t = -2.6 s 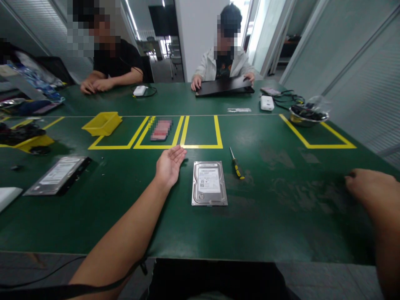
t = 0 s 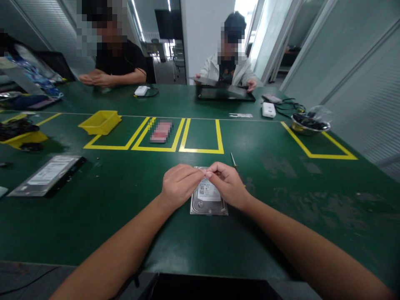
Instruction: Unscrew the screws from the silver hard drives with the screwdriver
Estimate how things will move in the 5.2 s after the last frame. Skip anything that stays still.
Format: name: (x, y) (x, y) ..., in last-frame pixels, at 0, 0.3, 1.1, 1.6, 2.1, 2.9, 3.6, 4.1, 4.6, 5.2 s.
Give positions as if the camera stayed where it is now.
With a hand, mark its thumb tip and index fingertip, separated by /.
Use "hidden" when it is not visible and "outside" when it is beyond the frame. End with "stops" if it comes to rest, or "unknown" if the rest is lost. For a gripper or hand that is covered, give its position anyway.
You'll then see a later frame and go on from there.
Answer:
left hand: (202, 181)/(205, 175) (199, 178)/(200, 172) (191, 164)/(189, 165) (192, 167)/(192, 168) (195, 176)/(193, 176) (193, 180)/(193, 181) (193, 186)/(196, 189) stops
right hand: (205, 175)/(206, 177) (206, 174)/(201, 173) (202, 194)/(201, 195) (207, 206)/(205, 204) (208, 205)/(206, 205) (208, 206)/(206, 206) (208, 205)/(207, 206) (208, 205)/(207, 206) (208, 205)/(206, 206) (216, 189)/(214, 189)

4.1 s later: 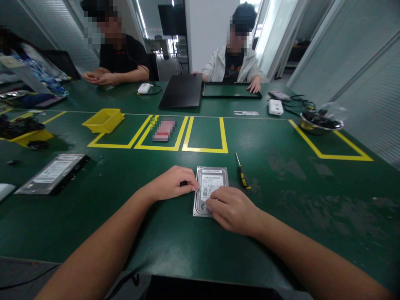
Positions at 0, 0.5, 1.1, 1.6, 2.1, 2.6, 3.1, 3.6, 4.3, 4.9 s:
green and yellow screwdriver: (241, 172) (241, 172) (241, 172) (238, 161) (242, 165) (262, 134) (238, 145) (205, 160) (194, 165) (194, 165)
right hand: (212, 208)/(210, 209) (212, 209)/(209, 209) (221, 192)/(218, 191) (237, 177)/(240, 172) (245, 167)/(248, 163) (288, 113)/(277, 115) unknown

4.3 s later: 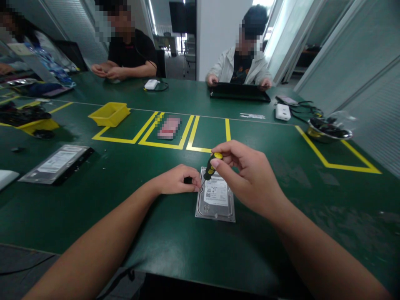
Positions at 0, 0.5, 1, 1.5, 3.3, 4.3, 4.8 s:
green and yellow screwdriver: (211, 167) (211, 168) (210, 169) (209, 173) (208, 178) stops
right hand: (215, 162)/(212, 156) (216, 162)/(212, 157) (215, 167)/(209, 159) (217, 171)/(204, 161) (210, 172)/(205, 171) (214, 170)/(203, 168) (210, 176)/(203, 173)

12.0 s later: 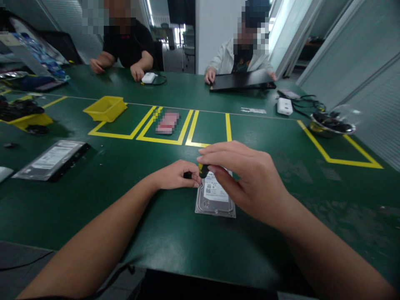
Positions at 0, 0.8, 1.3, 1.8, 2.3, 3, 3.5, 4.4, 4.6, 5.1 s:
right hand: (218, 168)/(199, 166) (218, 170)/(195, 162) (216, 171)/(194, 157) (215, 168)/(197, 157) (204, 174)/(201, 161) (210, 171)/(202, 164) (216, 168)/(200, 164) (217, 169)/(200, 167) (212, 168)/(207, 167) (210, 171)/(203, 166)

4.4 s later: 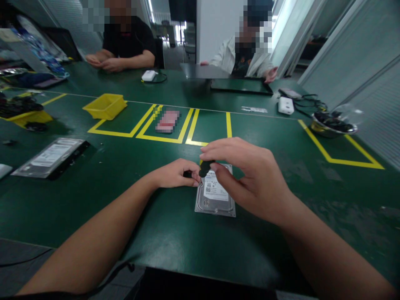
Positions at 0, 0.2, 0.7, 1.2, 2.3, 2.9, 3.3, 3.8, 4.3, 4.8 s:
right hand: (217, 167)/(201, 165) (213, 166)/(208, 165) (211, 169)/(204, 164) (220, 166)/(201, 165) (207, 169)/(204, 163) (212, 165)/(196, 157) (210, 166)/(199, 166) (214, 166)/(195, 159) (220, 165)/(200, 159) (214, 164)/(202, 160)

